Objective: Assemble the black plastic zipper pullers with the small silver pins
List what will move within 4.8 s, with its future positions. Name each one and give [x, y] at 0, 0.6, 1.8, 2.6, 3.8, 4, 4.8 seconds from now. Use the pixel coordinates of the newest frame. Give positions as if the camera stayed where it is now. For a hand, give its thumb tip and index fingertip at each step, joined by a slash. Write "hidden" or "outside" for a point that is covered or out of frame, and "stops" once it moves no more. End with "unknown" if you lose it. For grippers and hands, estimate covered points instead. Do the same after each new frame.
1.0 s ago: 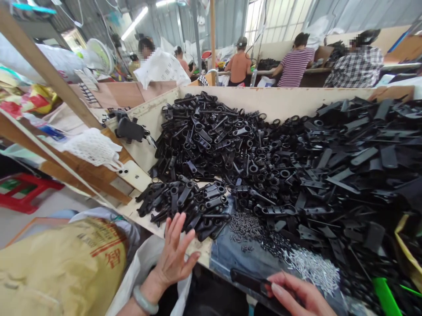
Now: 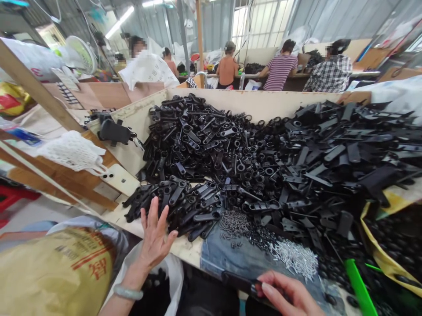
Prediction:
black plastic zipper puller: hidden [223, 267] [232, 243] [232, 256] [227, 261] [232, 262] [234, 271]
thin metal pick tool: hidden [266, 254] [246, 244] [242, 238] [272, 265] [275, 263] [287, 257]
left hand: [172, 226]/[165, 207] [234, 268]/[235, 264] [230, 246]/[236, 242] [233, 255]/[241, 255] [249, 257]/[238, 259] [252, 259]/[241, 263] [246, 264]/[247, 257]

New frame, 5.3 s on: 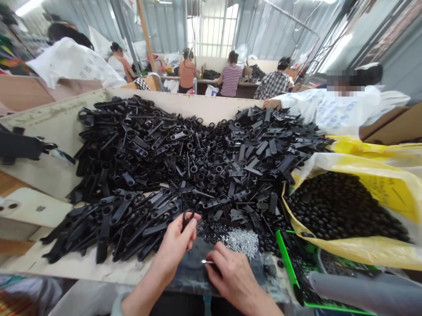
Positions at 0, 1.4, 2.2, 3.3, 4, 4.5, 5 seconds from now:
black plastic zipper puller: [187, 225] [191, 277] [200, 274] [190, 277] [189, 286] [178, 285] [178, 285]
thin metal pick tool: [208, 262] [220, 260] hidden [216, 259] [215, 272] [223, 264] [212, 269]
left hand: [202, 220]/[200, 219] [196, 251]/[207, 260] [207, 282]/[215, 284] [198, 287]/[199, 266] [194, 293]/[187, 269] [190, 283]/[185, 273] [190, 283]/[188, 284]
right hand: [211, 262]/[208, 264] [205, 254]/[197, 252] [212, 266]/[203, 265] [199, 266]/[197, 255] [203, 273]/[198, 260] [212, 258]/[210, 263] [210, 268]/[208, 269]

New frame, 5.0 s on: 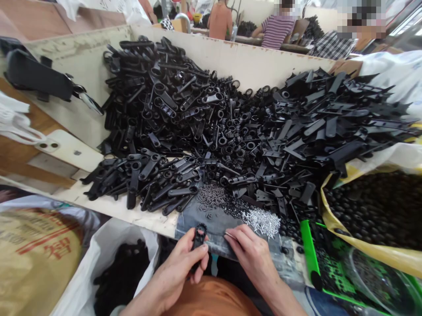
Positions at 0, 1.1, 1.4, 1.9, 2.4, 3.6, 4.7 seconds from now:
black plastic zipper puller: [198, 241] [211, 239] [213, 235] [212, 230] [209, 224] [199, 211] [213, 216]
left hand: [210, 242]/[206, 242] [217, 252]/[206, 226] [216, 247]/[216, 227] [216, 232]/[217, 235] [216, 226]/[215, 233] [211, 217]/[203, 206] [221, 214]/[220, 205]
right hand: [229, 234]/[224, 234] [220, 237]/[217, 239] [221, 235]/[219, 245] [223, 236]/[214, 237] [228, 239]/[214, 233] [258, 209]/[252, 204] [223, 215]/[220, 209]

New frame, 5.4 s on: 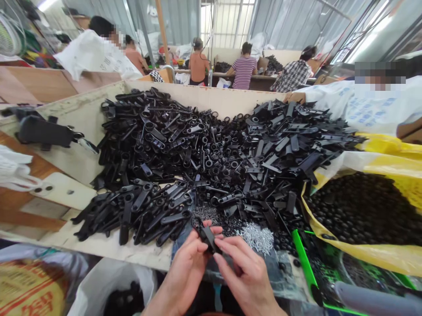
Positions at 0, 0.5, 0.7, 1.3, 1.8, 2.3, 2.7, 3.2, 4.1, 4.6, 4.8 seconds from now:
black plastic zipper puller: hidden hidden hidden hidden hidden hidden hidden [200, 178] [191, 242] [202, 241] [207, 249]
thin metal pick tool: hidden hidden hidden hidden hidden [203, 184] [235, 163] [226, 165] [213, 169] [230, 240] [231, 248]
left hand: [208, 244]/[211, 224] [213, 235]/[215, 229] [211, 239]/[205, 221] [215, 252]/[210, 227] [194, 246]/[198, 229] [180, 192]/[186, 188] [190, 182]/[196, 185] [205, 187]/[201, 177] [200, 228]/[201, 225] [209, 247]/[213, 237] [210, 255]/[219, 241]
right hand: [222, 252]/[213, 243] [220, 258]/[209, 246] [220, 249]/[217, 239] [211, 241]/[211, 243] [194, 242]/[197, 242] [210, 183]/[208, 186] [232, 169]/[228, 171] [212, 173]/[214, 170] [215, 176]/[215, 173] [216, 236]/[208, 233] [216, 244]/[209, 241]

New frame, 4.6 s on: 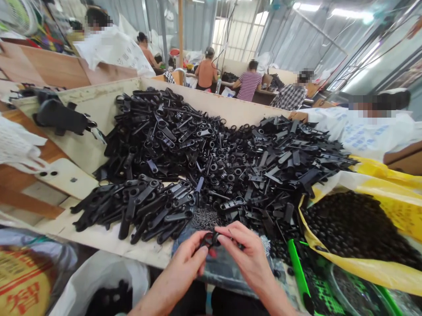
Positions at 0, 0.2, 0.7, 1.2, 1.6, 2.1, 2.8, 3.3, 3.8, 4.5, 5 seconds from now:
black plastic zipper puller: [207, 241] [210, 249] [215, 265] [205, 269] [199, 271] [198, 276] [198, 245] [199, 244] [196, 244] [200, 250] [183, 249]
thin metal pick tool: [235, 242] [235, 251] [229, 254] [223, 258] [219, 260] [219, 263] [229, 240] [209, 227] [231, 235] [234, 258] [229, 247]
left hand: [214, 247]/[216, 239] [214, 255]/[222, 243] [225, 271]/[230, 262] [216, 282]/[226, 266] [205, 282]/[201, 272] [210, 280]/[203, 276] [198, 245]/[200, 249] [195, 247]/[198, 244] [204, 244]/[202, 252] [217, 253]/[211, 257] [199, 253]/[193, 255]
right hand: [221, 237]/[213, 234] [221, 245]/[214, 242] [230, 259]/[221, 261] [218, 271]/[212, 256] [206, 262]/[199, 256] [207, 262]/[201, 262] [224, 237]/[219, 241] [212, 229]/[210, 237] [217, 241]/[215, 245] [218, 253]/[216, 260] [221, 242]/[216, 246]

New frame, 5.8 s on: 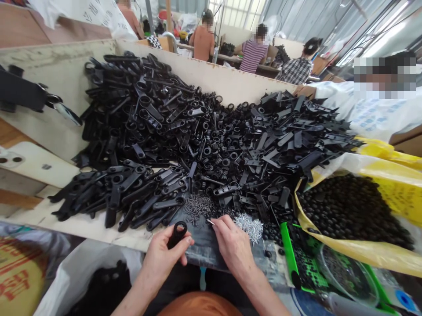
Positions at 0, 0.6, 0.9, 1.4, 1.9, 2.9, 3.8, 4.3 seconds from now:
black plastic zipper puller: [177, 235] [183, 237] [181, 237] [185, 241] [189, 240] [197, 239] [202, 246] [205, 244]
thin metal pick tool: [211, 222] [222, 228] [214, 224] hidden hidden hidden hidden hidden
left hand: [191, 237]/[187, 238] [197, 237]/[194, 237] [196, 236]/[190, 237] [200, 240]/[196, 243] [204, 240]/[197, 242] [214, 237]/[207, 238] [209, 265]/[208, 248] [205, 263]/[209, 249]
right hand: [217, 225]/[210, 223] [222, 231]/[217, 237] [217, 229]/[216, 235] [205, 238]/[201, 246] [206, 242]/[203, 249] [213, 246]/[211, 248] [209, 244]/[210, 248] [211, 242]/[212, 250]

